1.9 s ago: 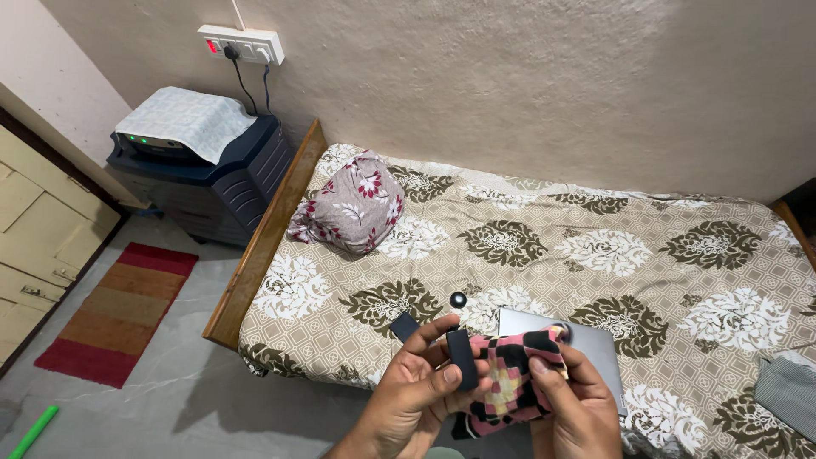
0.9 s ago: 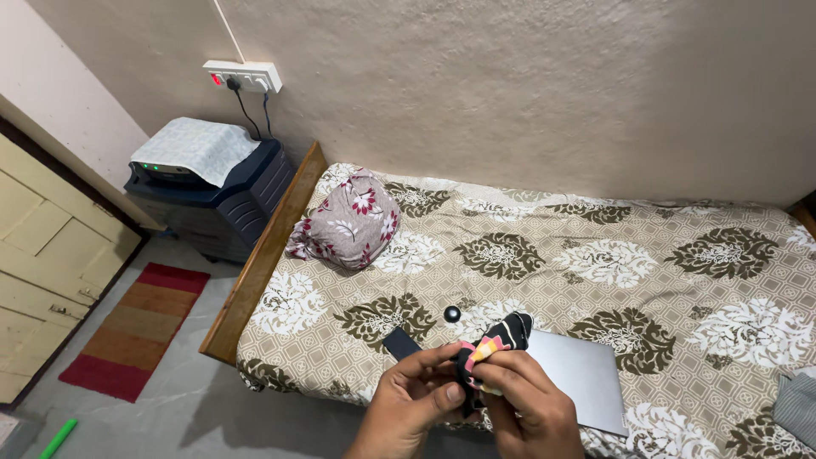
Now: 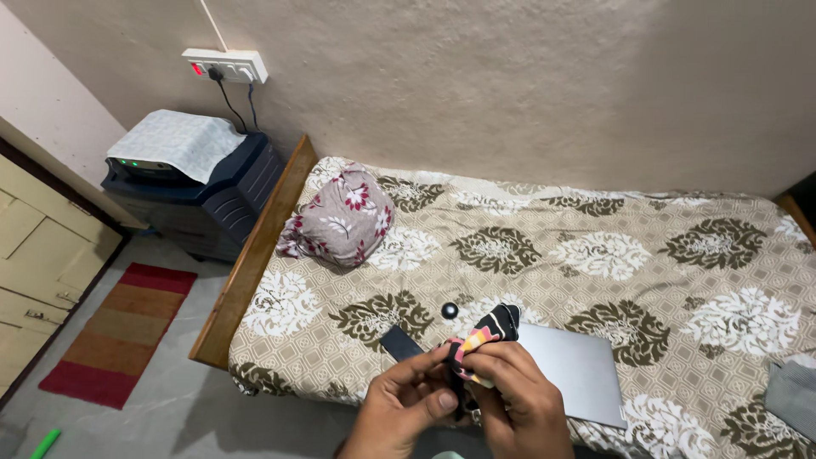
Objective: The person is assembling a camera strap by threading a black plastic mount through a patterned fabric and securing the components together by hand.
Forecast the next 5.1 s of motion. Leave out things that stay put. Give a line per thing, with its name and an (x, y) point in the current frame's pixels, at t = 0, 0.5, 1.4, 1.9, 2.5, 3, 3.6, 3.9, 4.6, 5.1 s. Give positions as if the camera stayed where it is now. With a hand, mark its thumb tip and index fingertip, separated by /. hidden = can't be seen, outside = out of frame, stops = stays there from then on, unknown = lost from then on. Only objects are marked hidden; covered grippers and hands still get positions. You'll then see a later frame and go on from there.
small black plastic mount: (454, 375) (422, 361) (421, 357) (422, 379) (419, 383) (422, 369) (417, 366) (416, 368) (417, 374) (428, 372)
pink, black and yellow patterned fabric: (483, 342) (445, 323) (440, 321) (442, 344) (441, 347) (445, 340) (441, 347) (441, 345) (441, 353) (453, 351)
left hand: (447, 396)/(450, 354) (415, 377)/(419, 333) (416, 377)/(419, 330) (415, 394)/(418, 347) (411, 400)/(416, 352) (415, 401)/(416, 352) (417, 397)/(415, 354) (416, 397)/(415, 352) (417, 401)/(415, 358) (423, 401)/(423, 358)
right hand: (474, 381)/(468, 361) (436, 363)/(434, 344) (436, 367)/(430, 349) (439, 393)/(429, 374) (436, 396)/(425, 377) (445, 382)/(439, 364) (440, 385)/(432, 364) (443, 386)/(434, 367) (439, 394)/(428, 382) (453, 389)/(442, 372)

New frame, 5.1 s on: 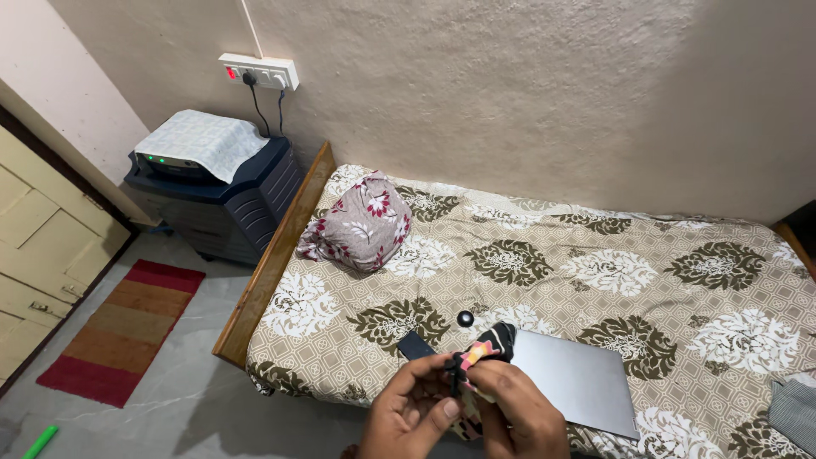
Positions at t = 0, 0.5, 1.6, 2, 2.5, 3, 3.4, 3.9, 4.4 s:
small black plastic mount: (455, 375) (436, 366) (441, 368) (442, 364) (435, 370) (450, 371) (448, 362) (437, 360) (448, 362)
pink, black and yellow patterned fabric: (483, 354) (467, 359) (470, 355) (470, 348) (466, 356) (469, 344) (469, 343) (464, 354) (474, 346)
left hand: (451, 403)/(450, 361) (438, 389)/(432, 348) (441, 395)/(434, 348) (443, 395)/(435, 345) (437, 392)/(430, 347) (446, 400)/(443, 352) (447, 390)/(443, 343) (438, 380)/(430, 333) (448, 394)/(442, 341)
right hand: (482, 392)/(472, 374) (469, 403)/(456, 378) (464, 393)/(458, 380) (466, 387)/(460, 368) (458, 395)/(450, 376) (472, 381)/(465, 361) (469, 375)/(463, 359) (459, 392)/(455, 369) (472, 382)/(463, 363)

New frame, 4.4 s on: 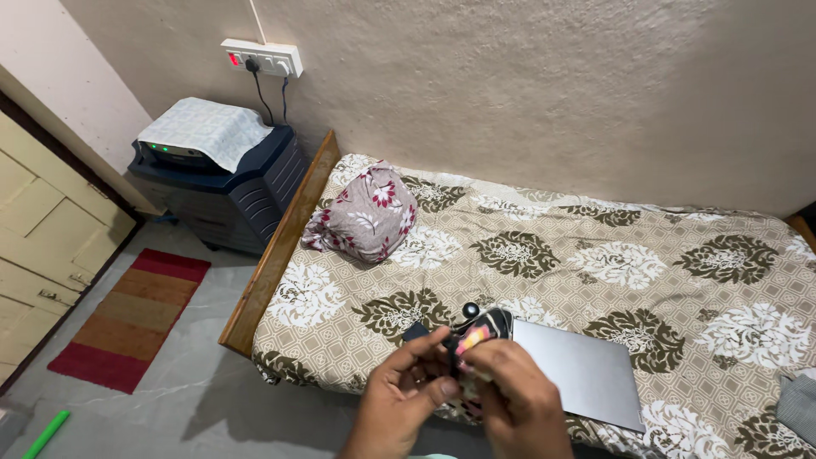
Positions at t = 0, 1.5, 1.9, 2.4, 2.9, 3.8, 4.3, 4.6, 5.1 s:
small black plastic mount: (451, 354) (459, 368) (456, 366) (446, 367) (441, 369) (447, 377) hidden hidden hidden
pink, black and yellow patterned fabric: (478, 339) (480, 349) (477, 346) (474, 386) (469, 386) (468, 379) (451, 374) (453, 383) (457, 366)
left hand: (452, 387)/(445, 334) (459, 398)/(459, 350) (455, 394)/(457, 346) (444, 386)/(453, 352) (442, 373)/(450, 354) (427, 391)/(444, 361) (430, 381)/(434, 360) stops
right hand: (476, 376)/(467, 356) (492, 374)/(483, 352) (490, 381)/(478, 358) (485, 374)/(478, 356) (477, 383)/(476, 368) (486, 389)/(468, 366) (466, 400)/(460, 382) (469, 395)/(461, 375) (467, 404)/(456, 384)

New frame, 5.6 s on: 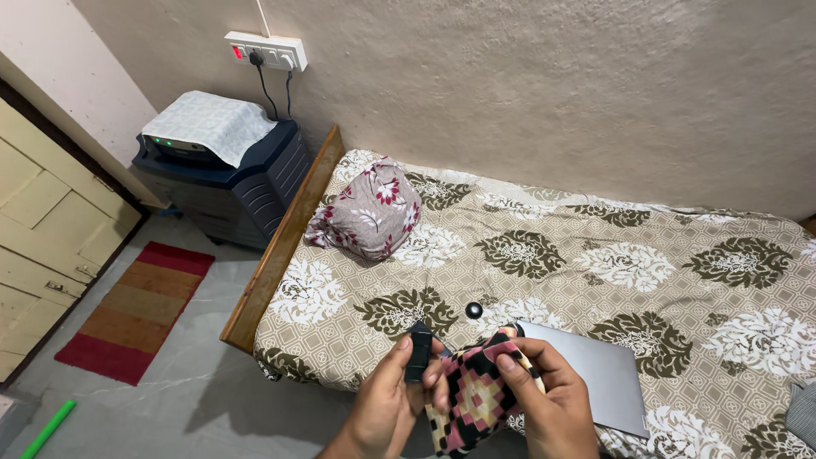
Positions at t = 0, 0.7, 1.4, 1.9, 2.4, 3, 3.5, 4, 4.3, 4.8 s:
small black plastic mount: (418, 354) (446, 380) (424, 420) (427, 364) (449, 363) (433, 345) (446, 360) (458, 371) (464, 373) (464, 378)
pink, black and yellow patterned fabric: (476, 391) (465, 376) (492, 401) (462, 405) (471, 410) (479, 373) (481, 407) stops
left hand: (401, 341)/(438, 352) (440, 378)/(448, 368) (427, 383)/(450, 387) (416, 339)/(434, 318) (432, 346)/(455, 332) (422, 349)/(428, 316) (431, 357)/(439, 326) (452, 377)/(459, 350) (460, 385)/(469, 358) (462, 389)/(470, 361)
right hand: (505, 360)/(500, 348) (462, 371)/(457, 363) (511, 356)/(505, 347) (451, 381)/(453, 375) (457, 377)/(466, 372) (496, 359)/(495, 350) (495, 366)/(495, 363) (489, 397)/(474, 368) (495, 388)/(490, 365) (475, 390)/(476, 374)

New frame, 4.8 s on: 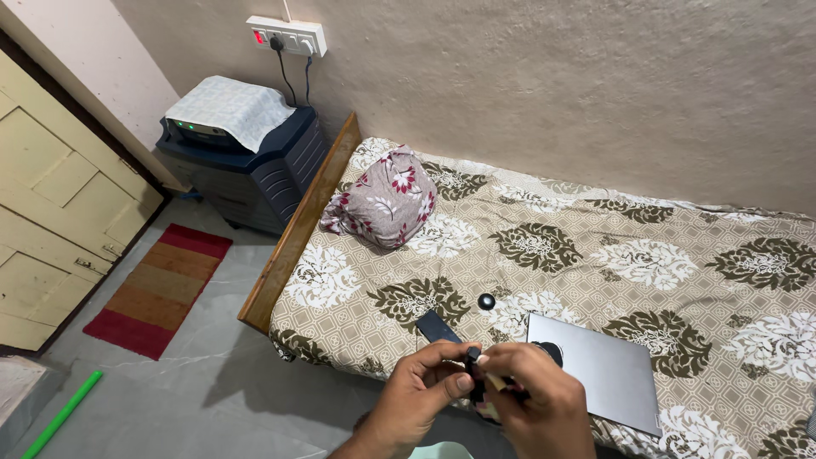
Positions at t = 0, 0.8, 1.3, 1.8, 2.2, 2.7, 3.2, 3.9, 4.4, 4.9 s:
small black plastic mount: (473, 368) (468, 356) (472, 335) (479, 315) (471, 313) (452, 324) (464, 336) (466, 347) (463, 354) (460, 352)
pink, black and yellow patterned fabric: (495, 395) (486, 383) (491, 360) (497, 352) (491, 349) (472, 359) (486, 373) (487, 382) (484, 387) (479, 392)
left hand: (471, 380)/(479, 352) (467, 368)/(475, 340) (466, 346)/(472, 321) (476, 326)/(483, 308) (466, 327)/(472, 306) (448, 341)/(454, 315) (458, 354)/(465, 333) (462, 364)/(470, 338) (458, 370)/(464, 344) (453, 374)/(460, 351)
right hand: (483, 381)/(485, 365) (477, 379)/(477, 359) (485, 348)/(483, 325) (487, 333)/(488, 318) (485, 328)/(483, 310) (463, 342)/(465, 332) (484, 348)/(482, 333) (476, 372)/(478, 351) (479, 365)/(482, 343) (477, 363)/(479, 350)

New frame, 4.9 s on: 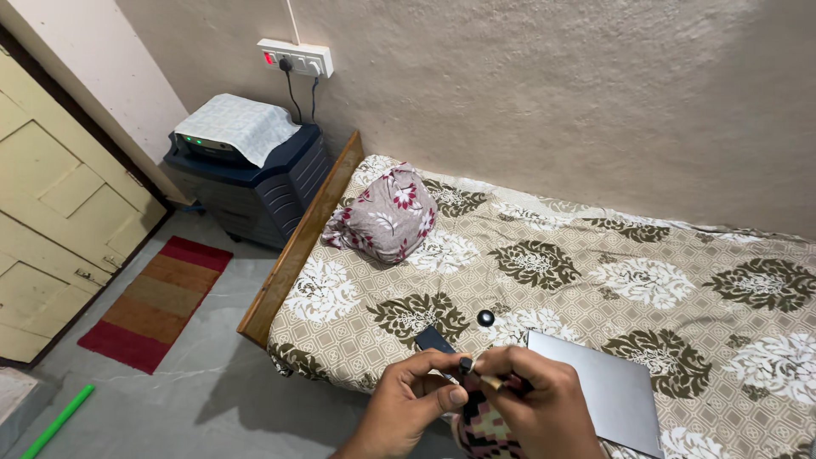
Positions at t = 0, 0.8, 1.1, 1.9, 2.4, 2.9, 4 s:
left hand: (459, 395)/(466, 371) (462, 391)/(467, 362) (461, 390)/(466, 361) (459, 385)/(464, 358) (455, 382)/(461, 353) stops
right hand: (482, 384)/(485, 370) (478, 390)/(484, 376) (479, 391)/(484, 374) (474, 399)/(482, 380) (474, 404)/(476, 383) (481, 406)/(476, 388) (481, 418)/(468, 394)

